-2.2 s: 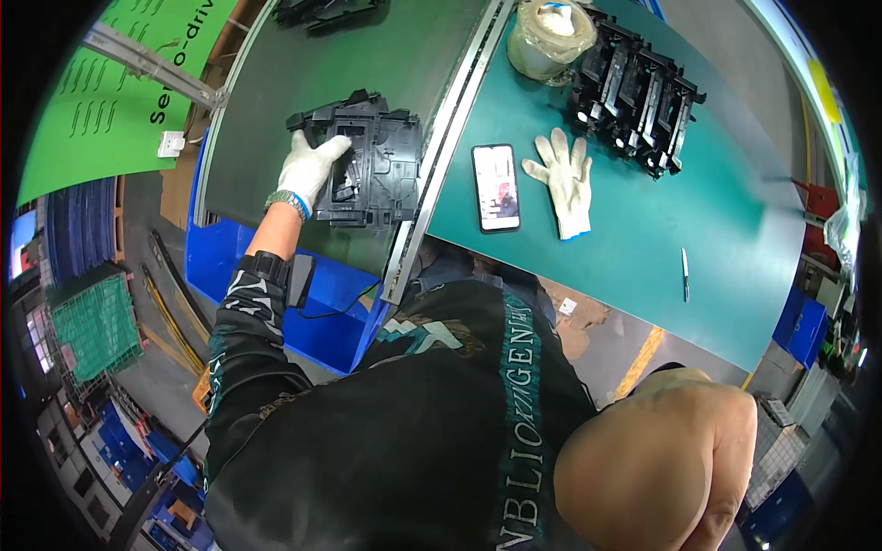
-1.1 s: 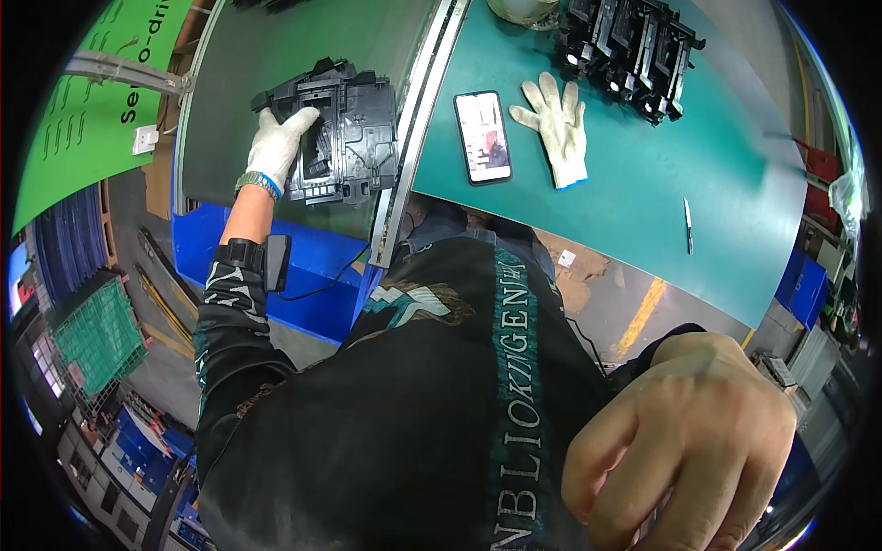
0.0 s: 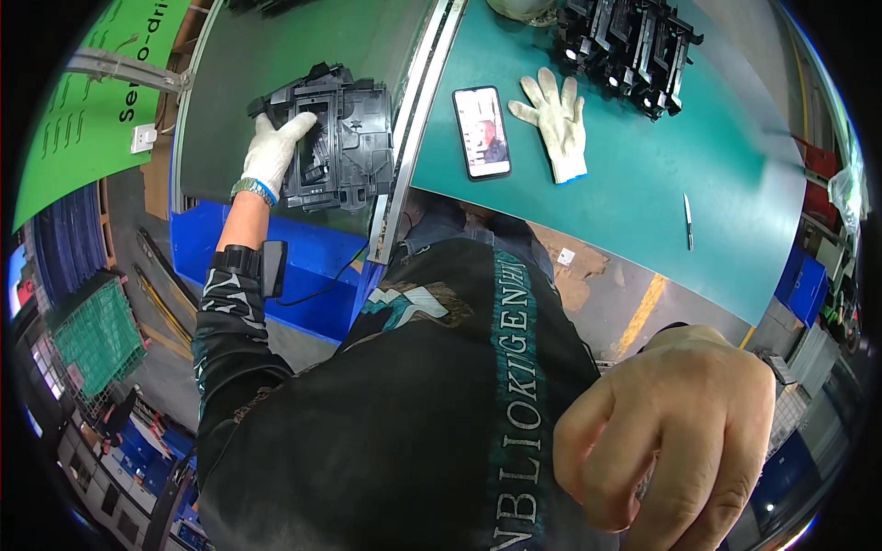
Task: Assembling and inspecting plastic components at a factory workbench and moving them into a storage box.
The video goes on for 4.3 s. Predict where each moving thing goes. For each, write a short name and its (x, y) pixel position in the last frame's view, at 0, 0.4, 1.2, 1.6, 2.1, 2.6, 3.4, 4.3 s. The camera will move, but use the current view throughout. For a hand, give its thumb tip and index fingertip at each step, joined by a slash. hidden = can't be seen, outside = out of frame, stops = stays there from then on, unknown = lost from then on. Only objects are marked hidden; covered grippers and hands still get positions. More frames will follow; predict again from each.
nested pair of black plastic frames: (329, 139) (328, 144) (328, 151) (330, 154) (328, 160) (325, 165) (324, 169) (318, 169)
left hand: (308, 116)/(269, 115) (307, 120)/(266, 120) (308, 129)/(263, 127) (304, 133)/(268, 133) (303, 137)/(260, 137) (303, 141)/(262, 140) (307, 151)/(260, 146) (286, 157)/(270, 132)
right hand: (737, 509)/(682, 502) outside (720, 514)/(687, 482) (728, 488)/(694, 484) (685, 544)/(676, 513) outside/(677, 517) outside (633, 233)/(609, 216)

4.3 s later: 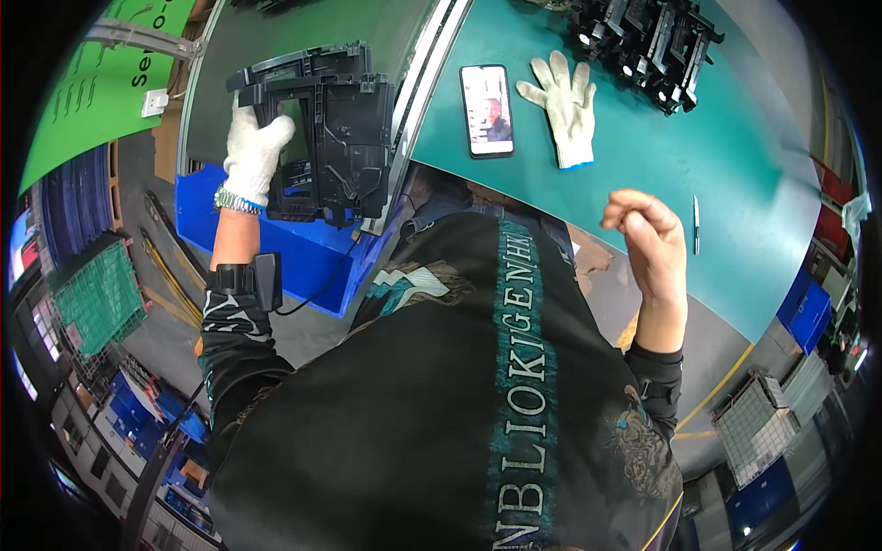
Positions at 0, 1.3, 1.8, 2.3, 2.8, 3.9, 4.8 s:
nested pair of black plastic frames: (320, 135) (734, 328) (770, 322) (777, 336) (776, 328) (789, 335) (808, 298)
small metal trimming knife: (696, 225) (689, 217) (738, 216) (733, 195) (737, 198) (745, 206) (712, 232)
left hand: (288, 121)/(275, 96) (576, 244)/(585, 159) (649, 238)/(688, 161) (661, 251)/(706, 184) (668, 248)/(695, 194) (684, 254)/(712, 202) (753, 222)/(767, 134)
right hand: (635, 224)/(612, 205) (687, 227)/(689, 221) (724, 218)/(727, 198) (721, 196)/(710, 173) (727, 195)/(718, 177) (733, 201)/(724, 183) (702, 221)/(705, 209)

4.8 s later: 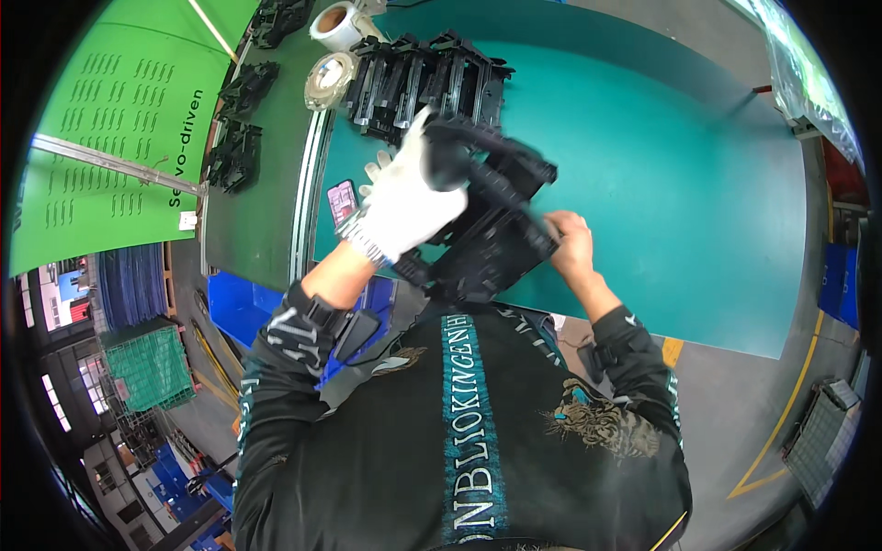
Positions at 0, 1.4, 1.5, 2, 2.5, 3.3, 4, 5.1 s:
nested pair of black plastic frames: (485, 207) (507, 100) (505, 98) (509, 102) (504, 95) (509, 87) stops
small metal trimming knife: (551, 229) (533, 219) stops
black plastic frame: (227, 160) (227, 160) (227, 160) (227, 160) (227, 160) (227, 160) (227, 160) (243, 189)
left hand: (456, 189)/(423, 110) (493, 89)/(472, 91) (491, 85)/(472, 90) (487, 86)/(477, 94) (479, 87)/(464, 92) (336, 249)/(334, 247) (279, 260)/(281, 257) (235, 176)/(235, 172)
right hand: (550, 224)/(552, 210) (510, 104)/(532, 96) (509, 101)/(530, 98) (515, 100)/(535, 95) (514, 93)/(532, 82) (452, 401)/(428, 435) (233, 380)/(223, 394) (157, 293)/(154, 299)

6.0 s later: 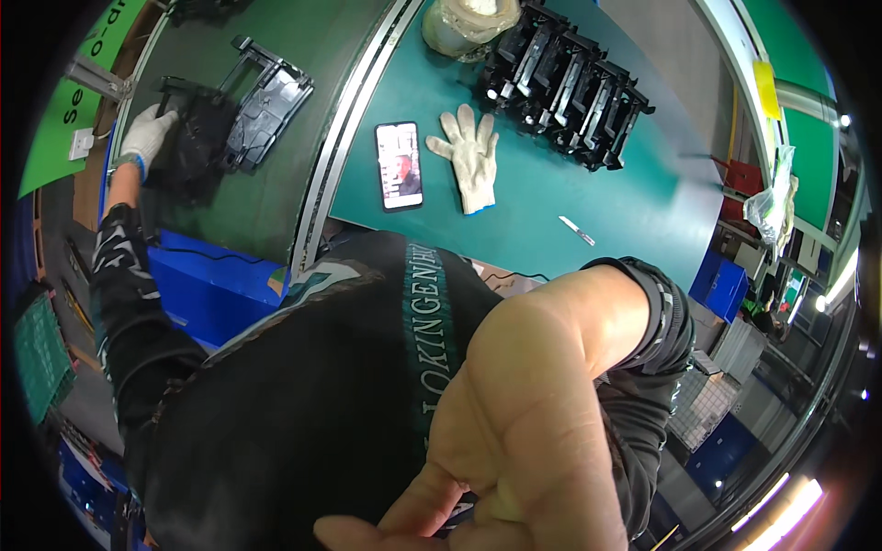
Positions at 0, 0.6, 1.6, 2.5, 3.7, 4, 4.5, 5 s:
black plastic frame: (190, 138) (229, 122) (227, 146) (227, 146) (225, 151) (225, 153) (225, 147) (405, 78)
black plastic frame: (267, 105) (267, 105) (268, 102) (267, 105) (266, 111) (266, 113) (270, 109) (518, 29)
left hand: (172, 113)/(171, 110) (211, 91)/(206, 89) (217, 119)/(208, 122) (213, 120)/(210, 122) unknown
right hand: (350, 437)/(315, 443) (364, 420)/(333, 419) (494, 109)/(502, 95) (495, 121)/(504, 98) (529, 115)/(516, 106) (529, 147)/(513, 147) (518, 252)/(523, 258) (520, 180)/(527, 156)

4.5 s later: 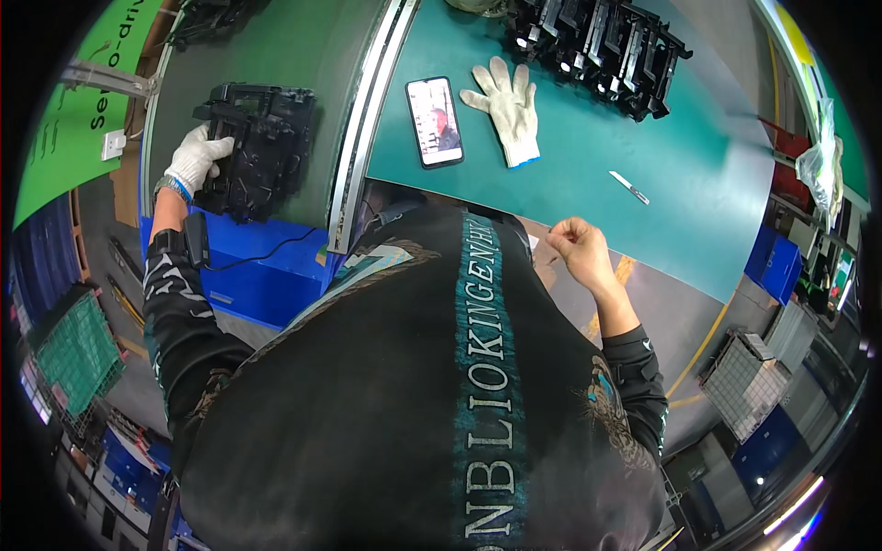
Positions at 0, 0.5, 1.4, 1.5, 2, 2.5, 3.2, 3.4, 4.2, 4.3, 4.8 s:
small metal trimming knife: (630, 187) (630, 187) (573, 152) (567, 148) (531, 130) (534, 131) (549, 113) (504, 77) (459, 48) stops
black plastic frame: (249, 163) (370, 116) (501, 99) (482, 105) (415, 127) (392, 125) (408, 120) (416, 123) (442, 125) stops
black plastic frame: (277, 129) (451, 51) (650, 61) (627, 52) (527, 19) (507, 2) outside stops
left hand: (231, 138)/(226, 140) (352, 57)/(364, 32) (531, 34)/outside (504, 25)/outside (428, 55)/(408, 47) (403, 54)/(399, 28) (395, 87)/(374, 82) (400, 94)/(392, 78) (452, 70)/(445, 57) (450, 74)/(446, 58) (462, 73)/(469, 44)
right hand: (550, 234)/(556, 240) (539, 168)/(547, 138) (588, 164)/(594, 133) (572, 148)/(575, 126) (555, 130)/(548, 124) (558, 134)/(552, 125) (560, 116)/(557, 112) (533, 79)/(526, 69) (502, 41)/(481, 27) (503, 38)/(479, 26) (504, 31)/(483, 22)

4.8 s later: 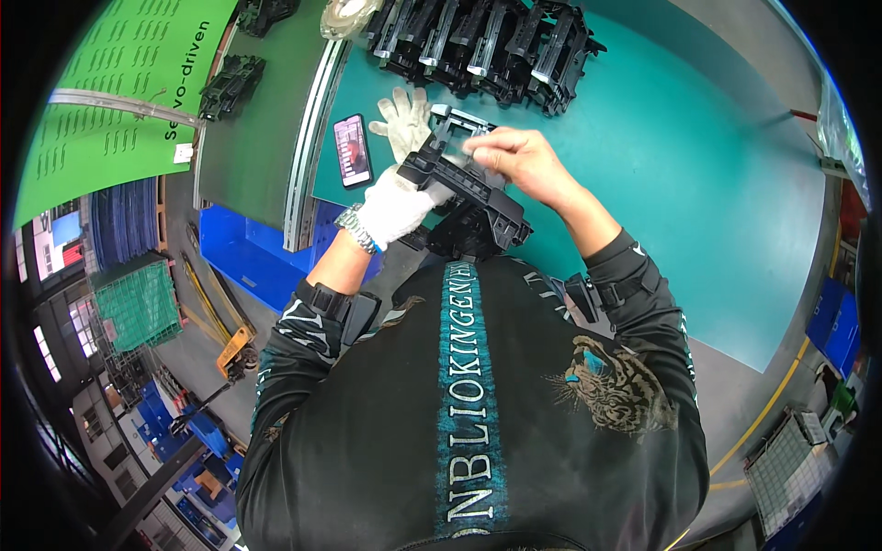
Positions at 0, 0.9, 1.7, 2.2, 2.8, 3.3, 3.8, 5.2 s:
small metal trimming knife: (463, 146) (558, 217) stops
black plastic frame: (466, 204) (454, 191) (609, 98) (588, 87) (591, 88) (573, 82) stops
black plastic frame: (466, 138) (476, 157) (641, 110) (620, 96) (619, 97) (594, 86) stops
left hand: (450, 188)/(458, 163) (445, 164)/(423, 155) (638, 64)/(636, 64) (594, 61)/(573, 59) (601, 64)/(578, 60) (444, 68)/(437, 57) (302, 210)/(304, 206) (298, 155)/(306, 150)
right hand: (481, 151)/(469, 142) (485, 207)/(505, 183) (655, 106)/(652, 110) (615, 85)/(633, 97) (626, 91)/(627, 99) (666, 121)/(654, 123) (691, 218)/(670, 308) (105, 164)/(131, 201)

